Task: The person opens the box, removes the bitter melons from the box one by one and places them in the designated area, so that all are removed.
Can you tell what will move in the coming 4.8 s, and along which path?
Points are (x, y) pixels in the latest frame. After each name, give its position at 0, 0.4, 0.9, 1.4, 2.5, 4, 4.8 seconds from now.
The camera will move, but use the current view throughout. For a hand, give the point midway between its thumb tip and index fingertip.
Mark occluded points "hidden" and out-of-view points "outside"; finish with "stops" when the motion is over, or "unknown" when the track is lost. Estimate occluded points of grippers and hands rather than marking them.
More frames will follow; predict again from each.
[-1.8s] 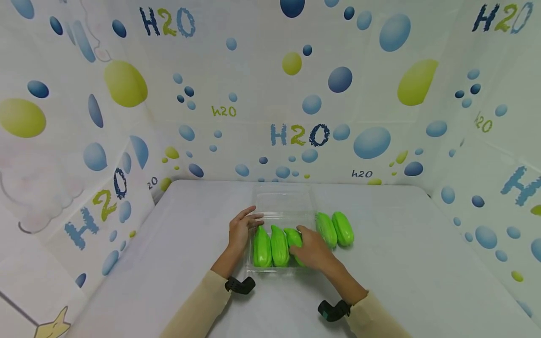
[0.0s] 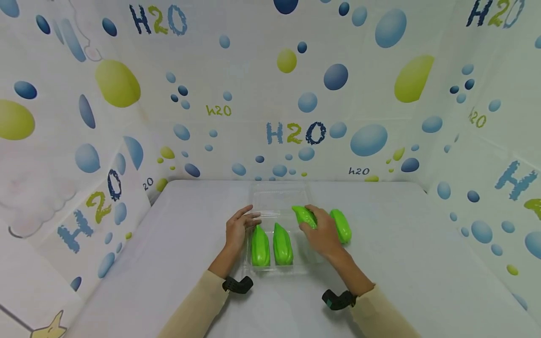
green bitter melon: (309, 222) (314, 219) (322, 214) (331, 212) (346, 208) (356, 216) (354, 220)
right hand: (296, 214) (302, 211) (310, 208) (320, 204) (338, 201) (347, 208) (348, 211)

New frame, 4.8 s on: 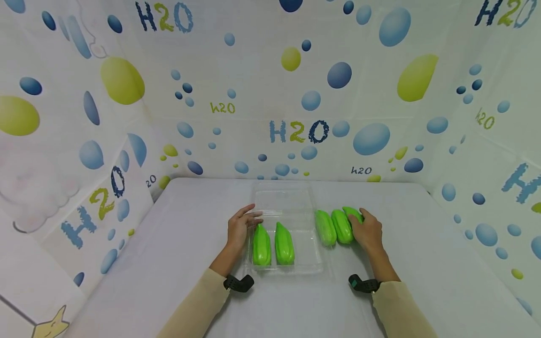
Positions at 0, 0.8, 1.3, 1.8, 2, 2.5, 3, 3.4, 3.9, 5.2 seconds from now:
green bitter melon: (284, 244) (284, 244) (284, 244) (284, 244) (284, 244) (284, 244) (284, 244) (283, 246) (280, 246) (283, 231)
right hand: (351, 211) (351, 207) (337, 198) (312, 199) (301, 208) (283, 228) (277, 232) (273, 236) (268, 239) (266, 224)

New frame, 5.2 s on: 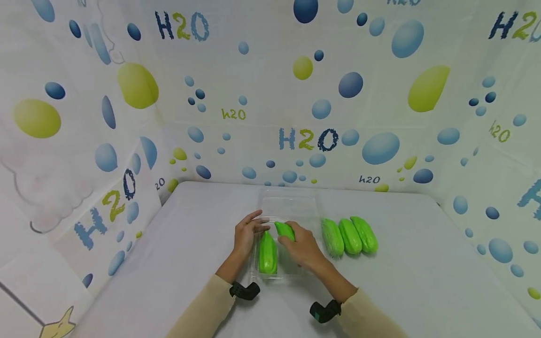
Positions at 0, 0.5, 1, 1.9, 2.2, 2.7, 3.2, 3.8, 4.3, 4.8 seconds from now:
green bitter melon: (291, 238) (293, 240) (299, 233) (316, 224) (323, 220) (331, 218) (338, 219) (351, 215) (359, 214) (367, 213)
right hand: (274, 230) (278, 232) (284, 226) (303, 216) (310, 212) (319, 210) (327, 212) (340, 209) (348, 207) (356, 208)

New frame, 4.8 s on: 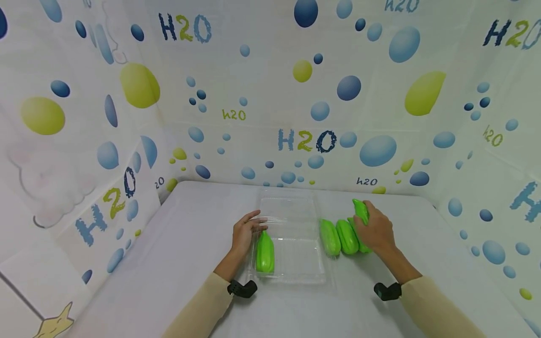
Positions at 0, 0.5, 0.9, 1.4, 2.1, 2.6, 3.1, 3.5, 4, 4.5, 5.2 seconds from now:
green bitter melon: (364, 214) (370, 215) (372, 216) (374, 218) (379, 222) (378, 225) (377, 229) (377, 232) stops
right hand: (354, 208) (360, 209) (364, 209) (366, 212) (370, 215) (368, 217) stops

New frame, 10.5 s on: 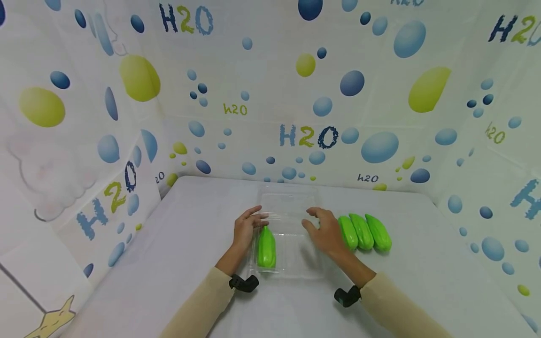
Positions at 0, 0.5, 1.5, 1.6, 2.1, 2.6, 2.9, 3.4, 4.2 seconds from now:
right hand: (298, 215) (287, 221) (264, 233) (262, 234) (259, 237) stops

